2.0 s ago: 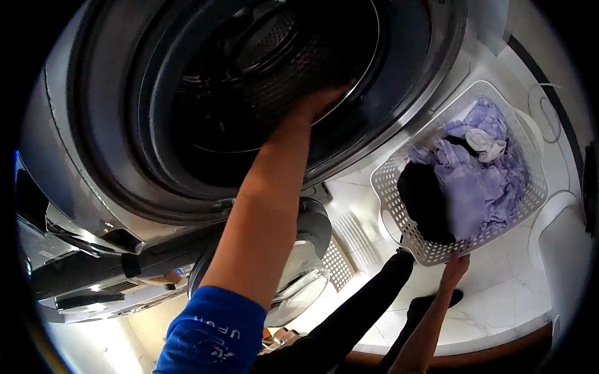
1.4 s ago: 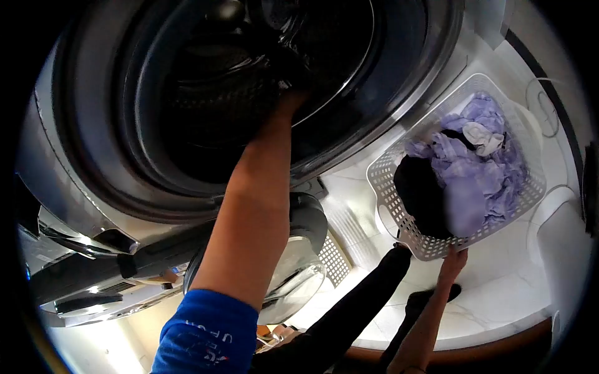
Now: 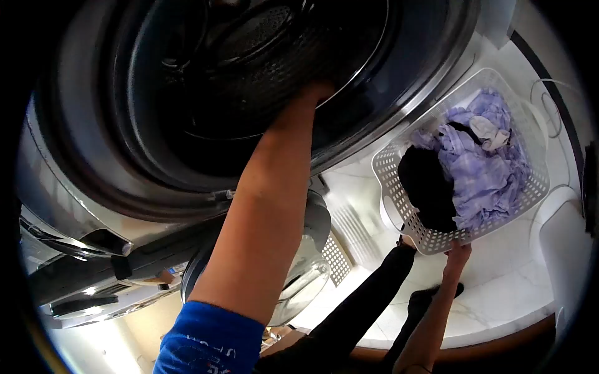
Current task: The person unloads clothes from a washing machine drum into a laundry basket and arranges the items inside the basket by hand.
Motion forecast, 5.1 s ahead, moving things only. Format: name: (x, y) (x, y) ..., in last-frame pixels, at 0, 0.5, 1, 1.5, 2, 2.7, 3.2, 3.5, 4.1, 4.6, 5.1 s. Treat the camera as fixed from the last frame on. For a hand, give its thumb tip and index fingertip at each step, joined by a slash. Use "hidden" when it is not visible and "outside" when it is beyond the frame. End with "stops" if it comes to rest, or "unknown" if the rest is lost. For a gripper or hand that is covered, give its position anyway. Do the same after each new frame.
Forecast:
left hand: (345, 73)/(329, 62) (369, 42)/(371, 55) outside (479, 181)/(491, 165) (456, 165)/(461, 150) (311, 67)/(309, 69) (391, 46)/(383, 41) (392, 50)/(356, 31) (457, 143)/(424, 105) (412, 73)/(383, 40) (353, 47)/(359, 49)

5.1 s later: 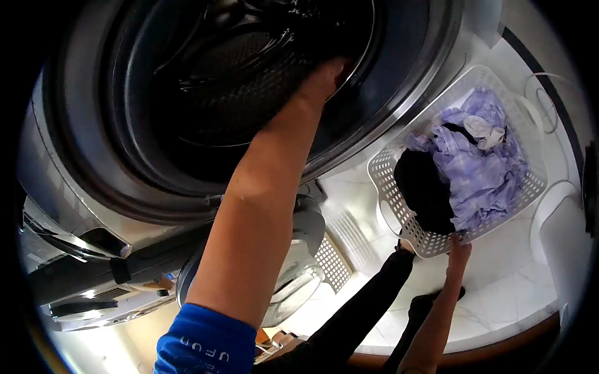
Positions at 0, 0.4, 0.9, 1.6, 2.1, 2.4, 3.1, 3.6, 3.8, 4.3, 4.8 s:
white perforated laundry basket: (458, 163) (459, 163) (457, 162) (458, 163) (457, 163) (458, 163) (458, 164) (458, 172) (458, 177) (458, 178) (458, 184)
black garment: (423, 190) (423, 190) (423, 190) (423, 190) (423, 190) (423, 190) (423, 190) (423, 190) (423, 190) (423, 190) (416, 207)
steel washing machine drum: (265, 61) (264, 67) (261, 59) (261, 68) (262, 63) (262, 64) (252, 100) (252, 100) (252, 100) (252, 100) hidden
left hand: (344, 54)/(351, 55) (342, 12)/(358, 9) (314, 106)/(309, 87) (364, 28)/(374, 33) (321, 77)/(309, 70) (333, 75)/(326, 79) (390, 87)/(368, 71) (307, 330)/(290, 326) (210, 324)/(183, 322) (206, 320)/(178, 313) (453, 227)/(417, 196)
right hand: (454, 234)/(457, 234) (454, 233)/(456, 233) (453, 234)/(455, 234) (455, 231)/(454, 234) (456, 230)/(458, 231) (455, 231)/(457, 230) (454, 244)/(461, 232) (458, 257)/(463, 245) (454, 262)/(459, 252) (453, 259)/(460, 247) (449, 258)/(450, 257)

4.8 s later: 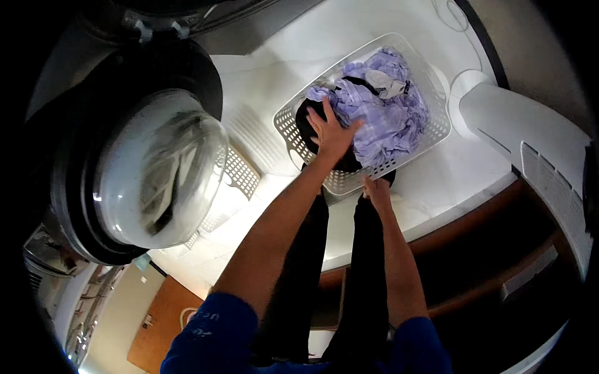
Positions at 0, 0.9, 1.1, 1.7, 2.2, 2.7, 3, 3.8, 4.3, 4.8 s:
lavender plaid shirt: (382, 114) (392, 120) (380, 130) (383, 123) (390, 125) (378, 114) (423, 76) (343, 85) stops
black garment: (320, 136) (354, 120) (354, 107) (355, 110) (375, 117) (384, 148) (355, 142) (363, 141) (374, 145) (388, 148)
pale beige garment: (320, 118) (320, 118) (320, 118) (320, 118) (344, 107) (407, 96) (396, 95) (377, 89) (409, 87) (403, 79)
small white patterned sock: (385, 84) (385, 84) (390, 92) (415, 152) hidden hidden hidden (376, 143) (431, 176) (435, 171)
left hand: (363, 126)/(321, 100) (377, 142)/(364, 135) (349, 133)/(332, 123) (350, 130)/(314, 131) (372, 140)/(346, 128) (408, 166)/(410, 150) (384, 160)/(386, 143) (349, 125)/(339, 111) (352, 161)/(349, 144) (390, 169)/(388, 159)
right hand: (364, 180)/(365, 182) (422, 121)/(418, 124) (388, 96)/(397, 95) (418, 131)/(421, 133) (402, 122)/(398, 119) (435, 164)/(433, 159) (418, 155)/(420, 148) (375, 105)/(382, 94) (442, 151)/(448, 146) (431, 147)/(435, 141)

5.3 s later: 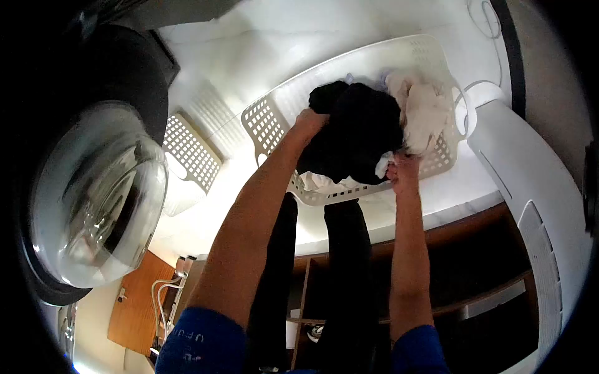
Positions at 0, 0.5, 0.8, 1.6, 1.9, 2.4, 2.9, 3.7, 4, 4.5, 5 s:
lavender plaid shirt: (367, 80) (384, 94) (362, 103) (357, 98) (349, 95) (343, 93) (372, 106) (383, 96) stops
black garment: (354, 134) (295, 121) (295, 121) (295, 121) (295, 121) (295, 121) (371, 133) (431, 193) (385, 146) (367, 149) (368, 155)
pale beige garment: (419, 112) (419, 112) (419, 112) (419, 112) (419, 112) (419, 112) (419, 112) (364, 162) (338, 123) (338, 123) (323, 94)
small white patterned sock: (385, 165) (381, 181) (377, 194) (389, 187) (395, 202) (434, 195) (417, 191) (411, 192) (409, 192) (398, 198) hidden
left hand: (330, 114)/(319, 121) (379, 168)/(380, 138) (337, 181)/(337, 166) (346, 177)/(357, 175) (294, 141)/(295, 130) (323, 113)/(291, 90) (353, 151)/(343, 123) (416, 241)/(427, 223) (383, 184)/(393, 160) (389, 193)/(399, 163) (313, 109)/(309, 92)
right hand: (395, 152)/(398, 149) (373, 181)/(367, 170) (393, 196)/(395, 181) (395, 190)/(409, 173) (400, 206)/(403, 190) (442, 203)/(450, 183) (424, 199)/(431, 185) (423, 200)/(418, 187) (422, 196)/(420, 184) (408, 191)/(402, 183) (387, 157)/(396, 155)

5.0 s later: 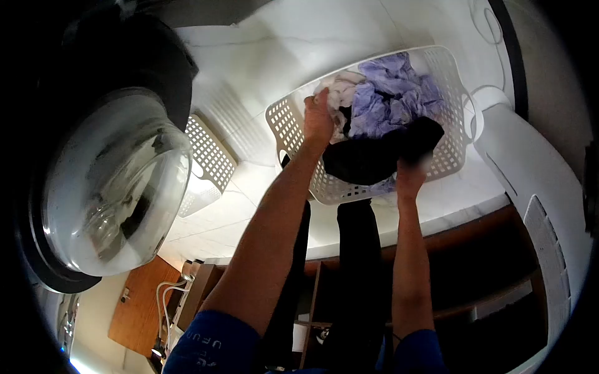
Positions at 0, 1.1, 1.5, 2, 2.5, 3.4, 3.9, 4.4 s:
lavender plaid shirt: (391, 96) (391, 96) (391, 96) (401, 109) (370, 128) (400, 90) stops
black garment: (382, 154) (417, 190) (411, 169) (366, 122) (385, 124) (372, 139) (348, 140) (376, 132)
pale beige garment: (340, 95) (307, 202) (358, 109) (347, 104) (347, 104) (347, 104) (379, 128) (408, 158)
small white patterned sock: hidden (424, 215) (382, 203) (431, 188) (430, 136) (428, 126) stops
black sock: hidden hidden hidden hidden (323, 137) (332, 149) stops
left hand: (330, 110)/(326, 93) (236, 229)/(256, 203) (337, 136)/(336, 111) (397, 140)/(412, 129) (308, 163)/(315, 154) (332, 170)/(338, 164) (324, 171)/(327, 160) (324, 160)/(347, 140)
right hand: (400, 155)/(408, 154) (439, 201)/(439, 199) (394, 196)/(393, 196) (449, 200)/(442, 204) (437, 164)/(436, 159) (402, 148)/(401, 139) (350, 172)/(356, 170) (396, 196)/(402, 190)

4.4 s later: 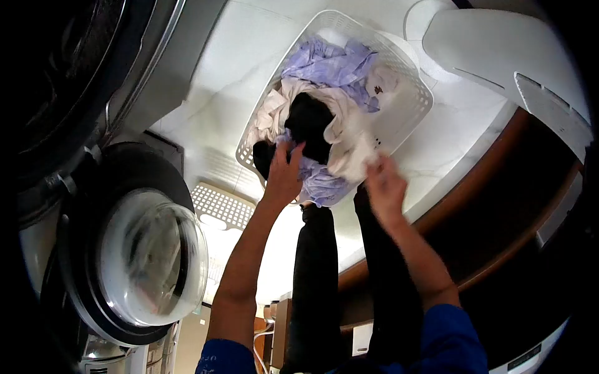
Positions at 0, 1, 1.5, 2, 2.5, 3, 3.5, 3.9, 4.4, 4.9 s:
lavender plaid shirt: (331, 71) (331, 71) (331, 71) (331, 71) (325, 63) (327, 162) (329, 145) (356, 122) (359, 133) (342, 168)
black garment: (310, 123) (309, 77) stops
pale beige garment: (337, 131) (350, 126) (358, 168) (359, 149) (334, 151) (298, 172) (283, 125) (295, 124) stops
left hand: (296, 169)/(302, 143) (317, 182)/(329, 168) (329, 134)/(313, 110) (381, 195)/(361, 145) (337, 191)/(339, 177) (335, 184)/(333, 166) (312, 157)/(310, 137) (297, 159)/(287, 136) (360, 118)/(359, 95) (323, 186)/(332, 172)
right hand: (367, 168)/(374, 157) (447, 161)/(445, 149) (439, 247)/(421, 248) (394, 153)/(371, 150) (319, 83)/(330, 69) (380, 294)/(374, 285) (357, 216)/(353, 206) (392, 147)/(400, 144) (379, 154)/(375, 157) (381, 160)/(377, 162)

